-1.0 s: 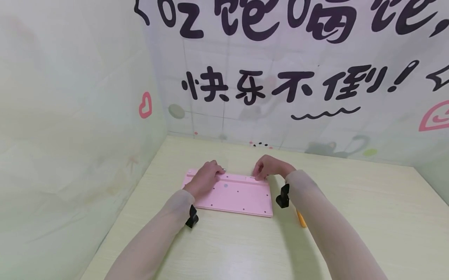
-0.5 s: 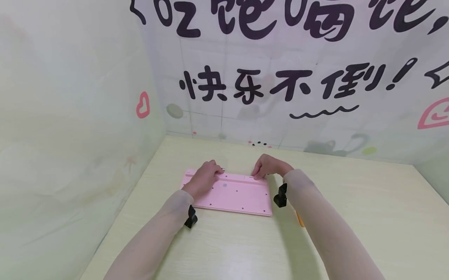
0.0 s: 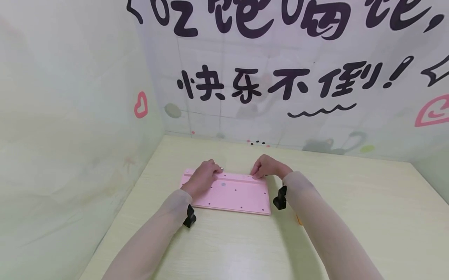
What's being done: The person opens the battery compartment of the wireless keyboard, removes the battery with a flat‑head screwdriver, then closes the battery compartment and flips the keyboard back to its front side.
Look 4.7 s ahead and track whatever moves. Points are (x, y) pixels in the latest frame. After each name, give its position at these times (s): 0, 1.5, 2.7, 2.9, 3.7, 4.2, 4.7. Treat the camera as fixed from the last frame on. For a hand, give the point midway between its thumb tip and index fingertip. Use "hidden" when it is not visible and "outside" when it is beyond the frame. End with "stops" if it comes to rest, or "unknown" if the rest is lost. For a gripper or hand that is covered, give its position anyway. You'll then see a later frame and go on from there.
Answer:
left hand: (221, 175) (204, 177) (187, 184) stops
right hand: (254, 177) (262, 182) (267, 196) stops

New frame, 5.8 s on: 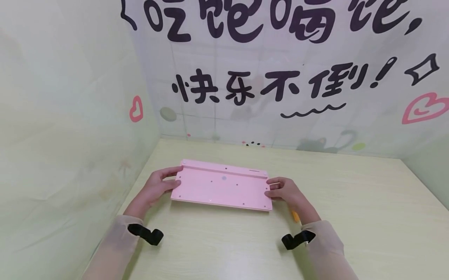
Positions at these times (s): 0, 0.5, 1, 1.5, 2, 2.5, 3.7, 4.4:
pink wireless keyboard: (223, 185) (224, 183) (223, 179) (222, 178) (221, 177) (220, 175) (215, 171) (214, 168)
left hand: (181, 176) (181, 171) (183, 165) (184, 165) (185, 162) (186, 153) (184, 146) (188, 145)
right hand: (267, 189) (267, 188) (265, 188) (263, 188) (259, 187) (256, 187) (243, 190) (223, 194)

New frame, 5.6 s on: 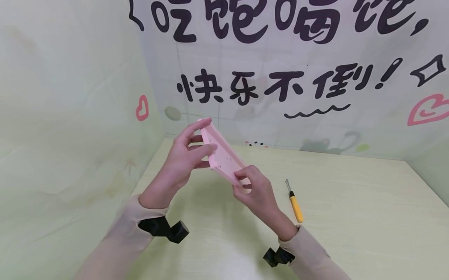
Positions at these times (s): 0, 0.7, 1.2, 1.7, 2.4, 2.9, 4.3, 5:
pink wireless keyboard: (225, 158) (234, 151) (240, 153) (242, 155) (247, 156) (253, 151) (260, 151) (260, 152)
left hand: (213, 132) (237, 127) (245, 124) (245, 122) (247, 123) (239, 145) (213, 171) (211, 170)
right hand: (235, 182) (245, 178) (248, 178) (245, 176) (251, 173) (256, 168) (268, 163) (270, 161)

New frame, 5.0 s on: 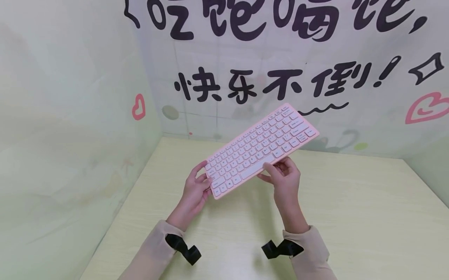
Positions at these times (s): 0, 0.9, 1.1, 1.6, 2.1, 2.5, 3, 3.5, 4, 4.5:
pink wireless keyboard: (259, 151) (249, 154) (244, 156) (238, 159) (236, 167) (233, 173) (230, 183) (230, 188) stops
left hand: (209, 170) (195, 168) (191, 167) (186, 164) (184, 163) (182, 165) (184, 174) (187, 177) (189, 180) (190, 180)
right hand: (269, 160) (285, 152) (289, 151) (291, 152) (288, 160) (284, 170) (278, 182) (276, 190) (275, 194) (275, 195)

